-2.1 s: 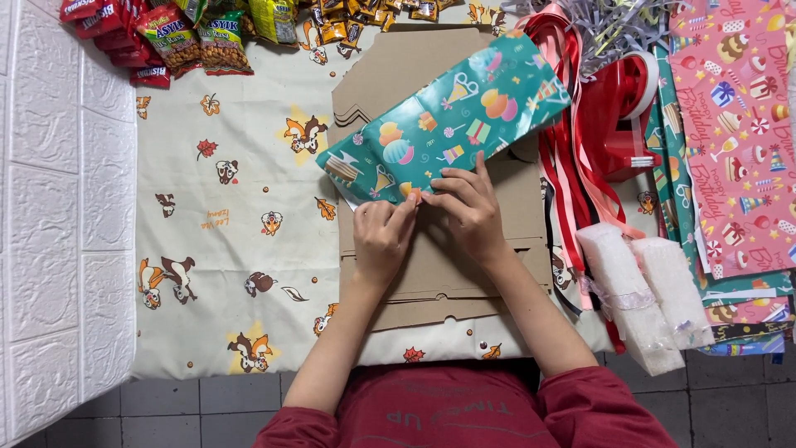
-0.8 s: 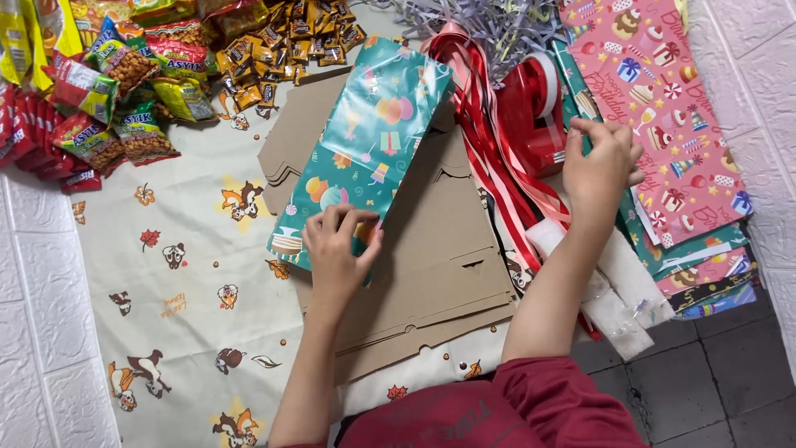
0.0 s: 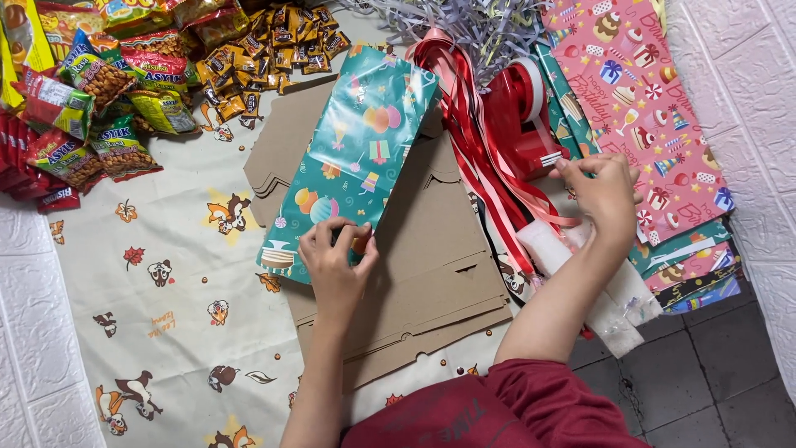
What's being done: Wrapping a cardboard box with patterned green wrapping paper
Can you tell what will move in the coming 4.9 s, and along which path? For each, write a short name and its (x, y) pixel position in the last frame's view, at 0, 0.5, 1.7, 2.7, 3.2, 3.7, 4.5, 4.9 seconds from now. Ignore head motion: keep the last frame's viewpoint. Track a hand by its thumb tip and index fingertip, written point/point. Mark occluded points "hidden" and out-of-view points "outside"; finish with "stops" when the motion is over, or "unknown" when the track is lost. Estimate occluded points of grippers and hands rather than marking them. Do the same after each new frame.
left hand: (368, 238)/(366, 235) (370, 239)/(366, 235) (366, 241)/(363, 243) (365, 242)/(366, 228) (367, 240)/(365, 231) (371, 242)/(365, 233) (250, 269)/(233, 261) (317, 284)/(280, 281)
right hand: (555, 162)/(560, 175) (558, 166)/(557, 178) (372, 236)/(387, 171) (372, 233)/(396, 163) (385, 238)/(400, 161) (378, 227)/(408, 167) (421, 195)/(436, 159) (434, 190)/(449, 159)

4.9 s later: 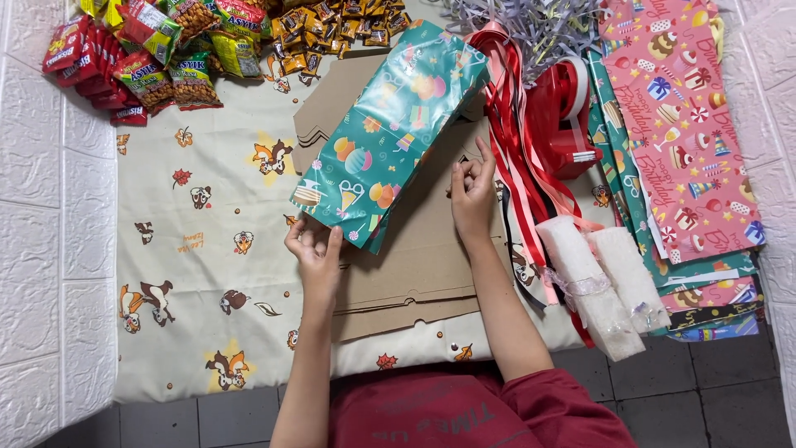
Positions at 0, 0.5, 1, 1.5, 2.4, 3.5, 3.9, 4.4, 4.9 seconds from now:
box wrapped in green patterned paper: (391, 134) (388, 135) (348, 154) (347, 157) (345, 158) (359, 157) stops
left hand: (335, 232)/(302, 225) (334, 221)/(305, 204) (289, 178)/(284, 164) (392, 183)/(397, 168) (393, 181)/(414, 165) (406, 178)/(430, 163) (406, 182)/(432, 167) stops
right hand: (462, 167)/(482, 139) (464, 168)/(483, 141) (440, 178)/(448, 159) (423, 176)/(411, 173) (422, 180)/(421, 175) (576, 139)/(589, 129) (579, 136)/(582, 144) (591, 135)/(596, 148) (587, 167)/(581, 171)

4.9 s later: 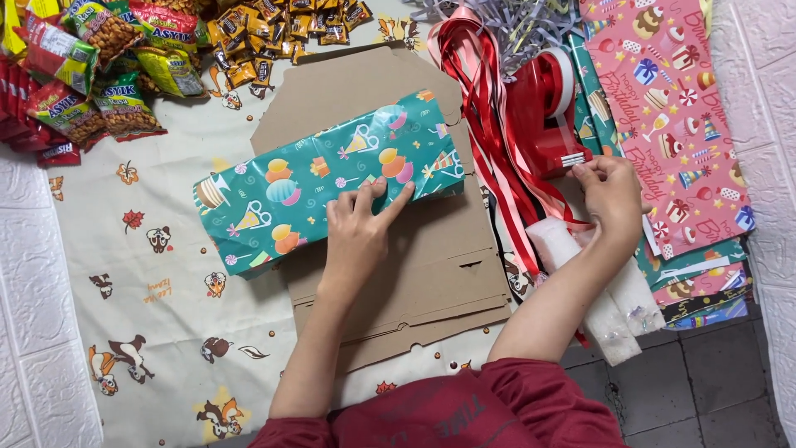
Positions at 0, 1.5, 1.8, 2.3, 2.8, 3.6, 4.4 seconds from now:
left hand: (382, 208)/(410, 189) (386, 200)/(411, 184) (387, 207)/(411, 186) (380, 207)/(408, 183) (378, 204)/(405, 174) (383, 204)/(404, 177) (384, 202)/(398, 178)
right hand: (577, 166)/(571, 171) (427, 211)/(455, 150) (417, 204)/(464, 155) (417, 197)/(466, 148) (416, 191)/(474, 143) (417, 201)/(413, 195) (435, 195)/(431, 187)

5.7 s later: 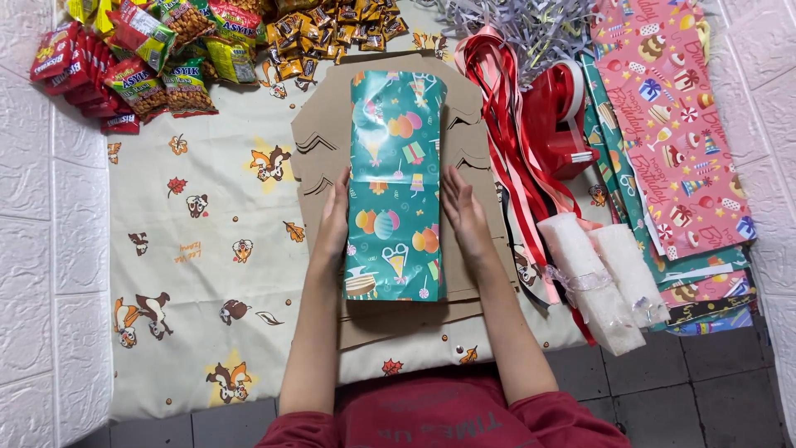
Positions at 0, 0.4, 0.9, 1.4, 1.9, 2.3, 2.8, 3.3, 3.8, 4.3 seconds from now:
box wrapped in green patterned paper: (396, 187) (401, 191) (404, 192) (403, 189) (406, 187) (404, 186) (404, 185) (406, 186) (424, 180) (416, 184)
left hand: (338, 188)/(348, 172) (368, 204)/(348, 175) (330, 130)/(345, 104) (353, 132)/(344, 101) (334, 154)/(328, 128) (350, 199)/(347, 166) (344, 200)/(344, 171) (356, 231)/(356, 206) (355, 220)/(349, 170) (406, 233)/(348, 165)
right hand: (470, 186)/(452, 168) (459, 196)/(444, 171) (465, 114)/(445, 91) (458, 112)/(438, 89) (483, 128)/(468, 108) (471, 178)/(452, 147) (480, 175)/(458, 151) (467, 196)/(451, 181) (490, 195)/(484, 154) (457, 225)/(471, 162)

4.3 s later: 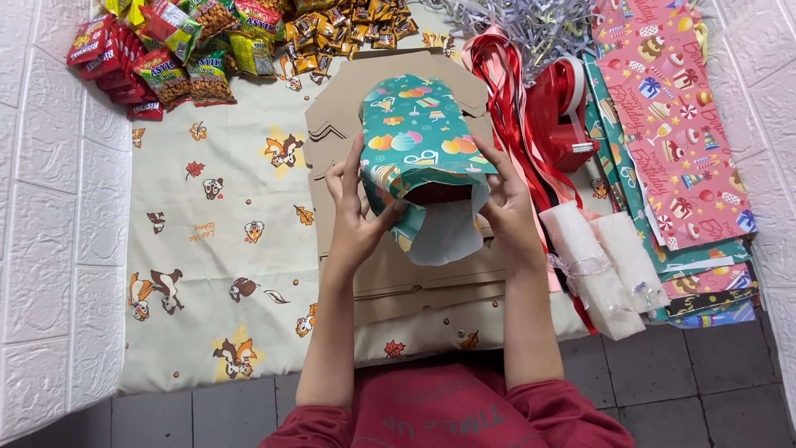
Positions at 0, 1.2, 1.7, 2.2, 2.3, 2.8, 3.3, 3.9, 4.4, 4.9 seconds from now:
left hand: (413, 202)/(359, 137) (417, 198)/(372, 147) (427, 197)/(385, 144) (429, 200)/(387, 147) (425, 195)/(387, 146) (412, 188)/(380, 141) (416, 192)/(385, 145) (401, 197)/(379, 141) (427, 203)/(381, 146) (428, 197)/(385, 141)
right hand: (462, 194)/(476, 137) (446, 198)/(469, 146) (452, 184)/(482, 143) (444, 177)/(477, 139) (445, 179)/(476, 142) (477, 185)/(475, 164) (441, 176)/(444, 176) (436, 198)/(436, 201) (436, 225)/(442, 174) (432, 216)/(436, 161)

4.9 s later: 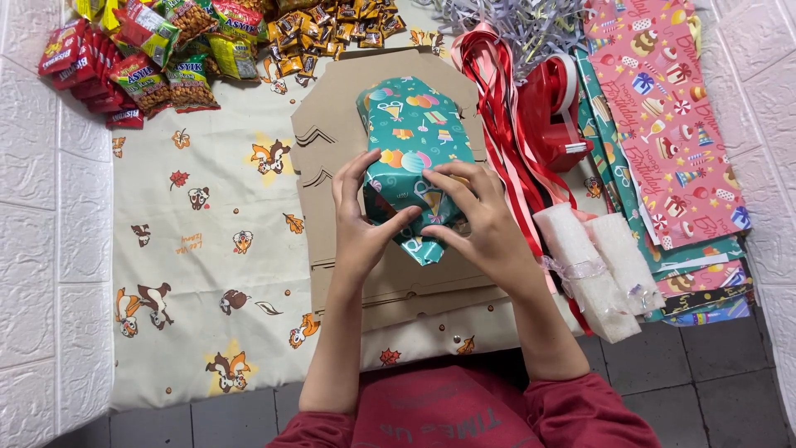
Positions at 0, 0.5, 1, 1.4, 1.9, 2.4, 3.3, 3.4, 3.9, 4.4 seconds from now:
left hand: (419, 208)/(372, 152) (418, 200)/(367, 147) (414, 186)/(366, 131) (417, 204)/(368, 128) (395, 185)/(365, 128) (392, 187)/(366, 130) (396, 181)/(363, 128) (397, 181)/(364, 128) (393, 191)/(366, 126) (376, 183)/(375, 133)
right hand: (423, 228)/(425, 173) (448, 224)/(466, 202) (436, 191)/(430, 201) (438, 187)/(433, 198) (425, 226)/(423, 191) (414, 215)/(410, 180) (450, 181)/(447, 151) (450, 171)/(444, 148) (445, 165)/(445, 177) (436, 177)/(432, 175)

